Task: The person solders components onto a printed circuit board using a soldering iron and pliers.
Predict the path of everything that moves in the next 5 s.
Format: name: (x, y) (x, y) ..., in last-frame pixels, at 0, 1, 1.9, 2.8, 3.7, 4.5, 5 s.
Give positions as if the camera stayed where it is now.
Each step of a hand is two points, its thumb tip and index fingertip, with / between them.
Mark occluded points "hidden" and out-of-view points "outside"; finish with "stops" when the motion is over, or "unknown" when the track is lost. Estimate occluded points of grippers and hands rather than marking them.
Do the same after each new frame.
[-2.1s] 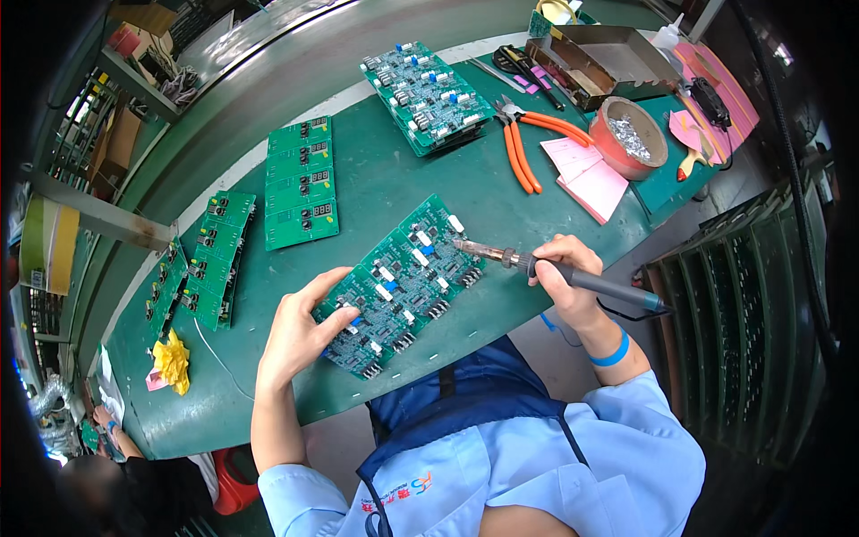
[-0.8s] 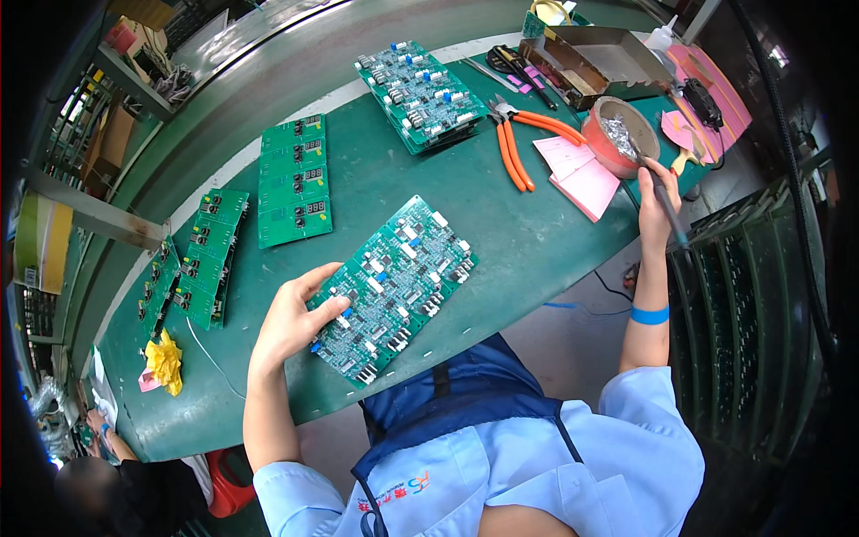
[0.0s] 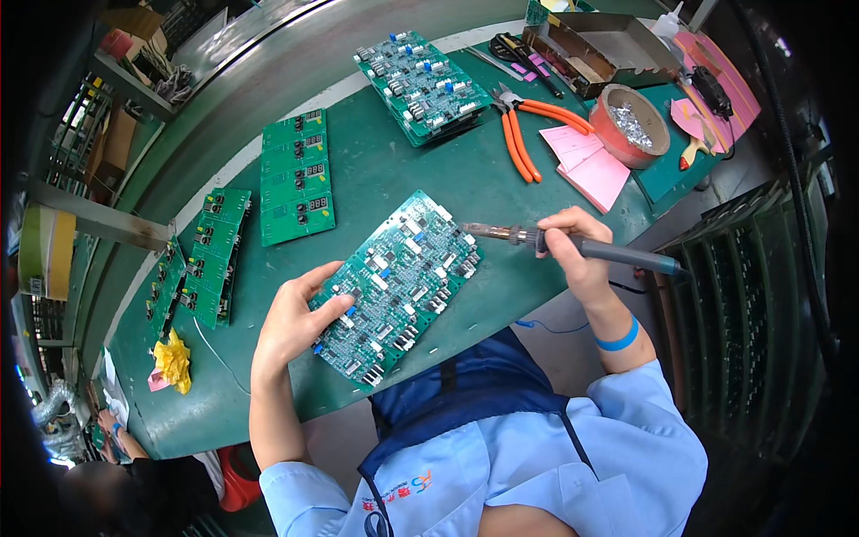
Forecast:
soldering iron with grey handle: (570, 246) (552, 254) (675, 67) (644, 73) stops
green circuit board panel: (395, 289) (395, 288) (392, 292) (386, 291) (387, 295) (354, 132) (417, 71)
left hand: (350, 301)/(342, 269) (352, 306)/(343, 269) (343, 277)/(353, 267) (342, 275)/(358, 267) (344, 273)/(360, 267) (312, 167)/(333, 146) (413, 91)/(416, 98)
right hand: (549, 231)/(545, 226) (522, 246)/(523, 239) (692, 61)/(674, 60) (658, 65)/(636, 57) (441, 211)/(430, 205) (472, 106)/(449, 100) (461, 57)/(455, 50)

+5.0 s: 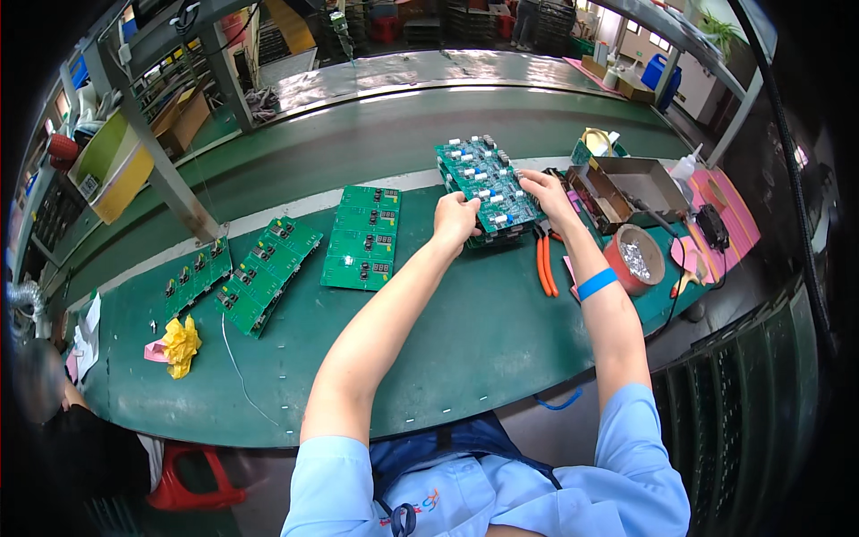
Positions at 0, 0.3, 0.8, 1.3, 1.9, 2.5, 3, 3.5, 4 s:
green circuit board panel: (362, 236) (362, 236) (368, 237) (377, 232) (395, 287) (377, 258) (371, 267) (376, 269) (378, 271)
left hand: (479, 200)/(478, 205) (479, 203)/(461, 192) (360, 258)/(340, 244) (359, 256)/(352, 250) (296, 255)/(342, 261) (312, 278)/(320, 264) (284, 293)/(312, 271) (307, 301)/(325, 276) (320, 301)/(336, 271)
right hand: (520, 181)/(515, 173) (517, 191)/(511, 181) (494, 225)/(488, 213) (412, 252)/(409, 248) (478, 249)/(449, 243) (456, 271)/(434, 253) (467, 261)/(443, 247) (466, 258)/(447, 247) (468, 252)/(448, 247)

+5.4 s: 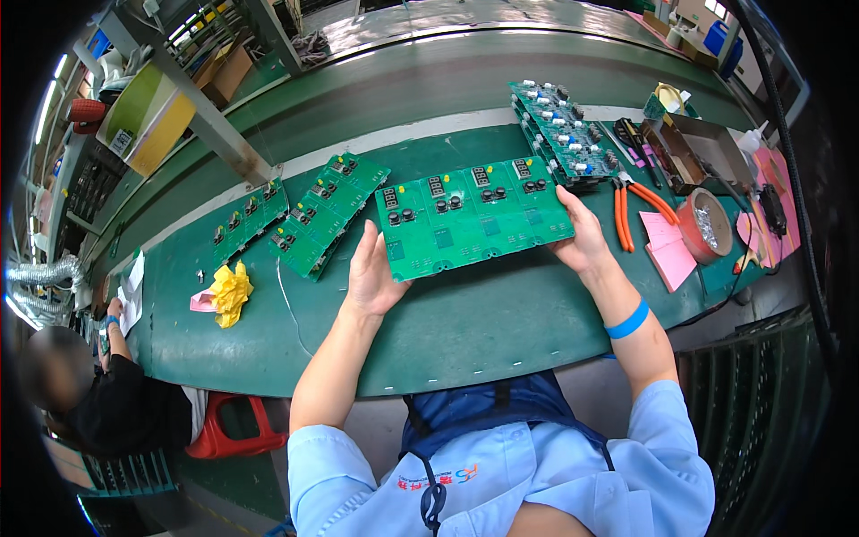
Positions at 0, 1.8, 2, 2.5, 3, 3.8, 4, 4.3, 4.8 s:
left hand: (365, 218)/(417, 213) (375, 220)/(407, 211) (376, 220)/(408, 210) (379, 220)/(410, 212) (385, 221)/(416, 215) (375, 217)/(419, 210) unknown

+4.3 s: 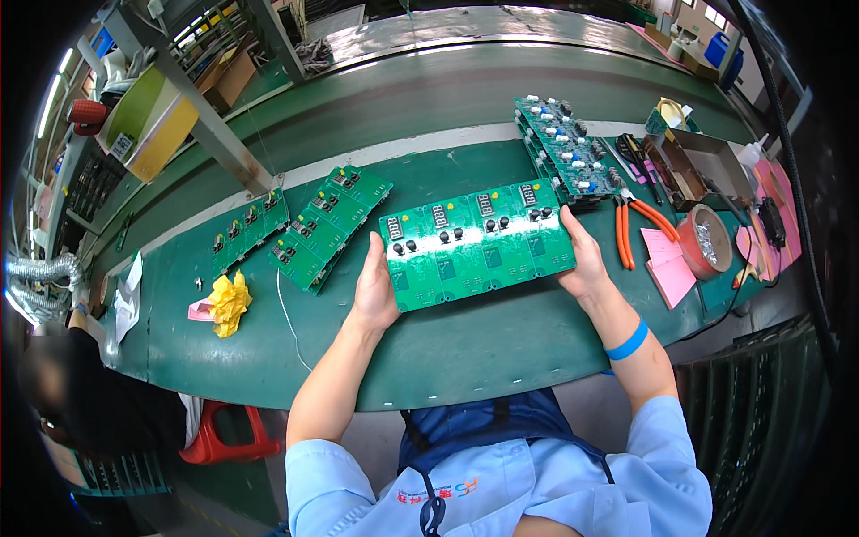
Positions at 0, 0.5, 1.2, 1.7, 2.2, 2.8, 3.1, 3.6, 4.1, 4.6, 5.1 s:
green circuit board panel: (478, 244) (476, 243) (476, 244) (478, 246) (479, 245) (477, 193) (469, 203) (442, 216) (453, 228) (470, 221) (463, 224)
left hand: (373, 233)/(418, 226) (406, 257)/(416, 241) (394, 255)/(414, 243) (395, 261)/(412, 240) (392, 257)/(417, 250) (427, 254)/(438, 244) (461, 264)/(453, 232) (381, 241)/(401, 236) (379, 252)/(413, 236) (359, 217)/(404, 210) (370, 224)/(397, 219)
right hand: (566, 207)/(536, 206) (563, 209)/(535, 209) (556, 213)/(527, 213) (559, 213)/(526, 214) (561, 209)/(530, 220) (551, 233)/(532, 203) (498, 273)/(495, 233) (527, 234)/(502, 218) (563, 207)/(518, 209) (564, 211)/(546, 185) (569, 206)/(542, 187)

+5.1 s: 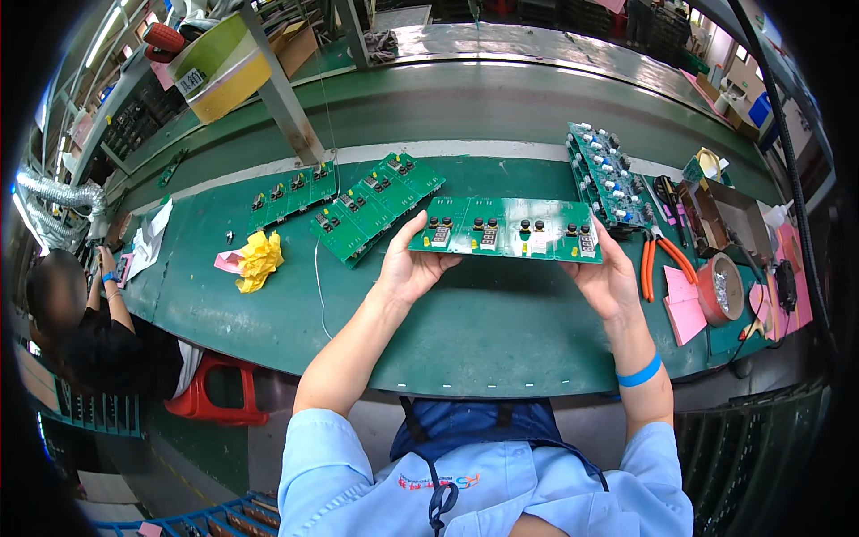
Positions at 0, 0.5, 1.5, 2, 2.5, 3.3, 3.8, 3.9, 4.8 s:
soldering iron with grey handle: (744, 251) (744, 251) (744, 251) (744, 251) (744, 251) (756, 246) (742, 279) (727, 299) (691, 272)
green circuit board panel: (506, 228) (504, 241) (487, 213) (502, 225) (535, 225) (510, 245) (507, 221) stops
left hand: (420, 211)/(445, 212) (423, 216)/(441, 220) (482, 222)/(470, 202) (487, 244)/(484, 226) (519, 256)/(543, 234) (496, 176)/(501, 172) (515, 182)/(524, 160) (520, 191)/(532, 169) (521, 180)/(529, 159)
right hand: (604, 229)/(582, 209) (611, 216)/(571, 210) (509, 255)/(516, 227) (534, 257)/(537, 235) (557, 262)/(570, 235) (768, 266)/(759, 260) (750, 281)/(745, 272) (712, 296)/(716, 285) (633, 254)/(638, 239)

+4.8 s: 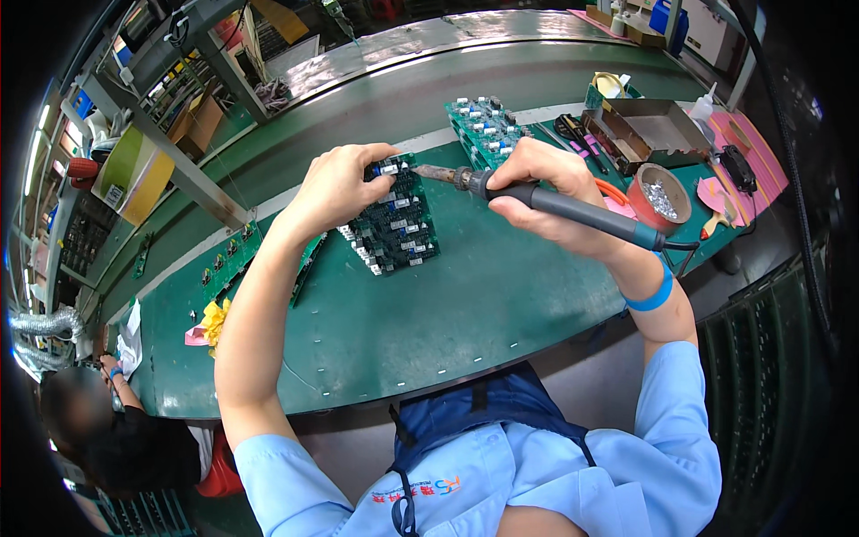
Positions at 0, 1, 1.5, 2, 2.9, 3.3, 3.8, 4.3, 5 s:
soldering iron with grey handle: (537, 197) (551, 205) (699, 151) (676, 155) (664, 153) stops
green circuit board panel: (392, 219) (391, 221) (402, 223) (412, 204) (398, 242) (406, 260) stops
left hand: (387, 180)/(393, 158) (386, 180)/(396, 159) (386, 191)/(396, 170) (376, 201)/(397, 176) (356, 191)/(364, 175) (360, 195)/(370, 187) (364, 200)/(373, 196) stops
right hand: (501, 205)/(501, 188) (524, 214)/(523, 194) (697, 136)/(694, 139) (689, 151)/(677, 154) (474, 241)/(461, 239) (475, 243)/(459, 246) (470, 244)/(454, 249) unknown

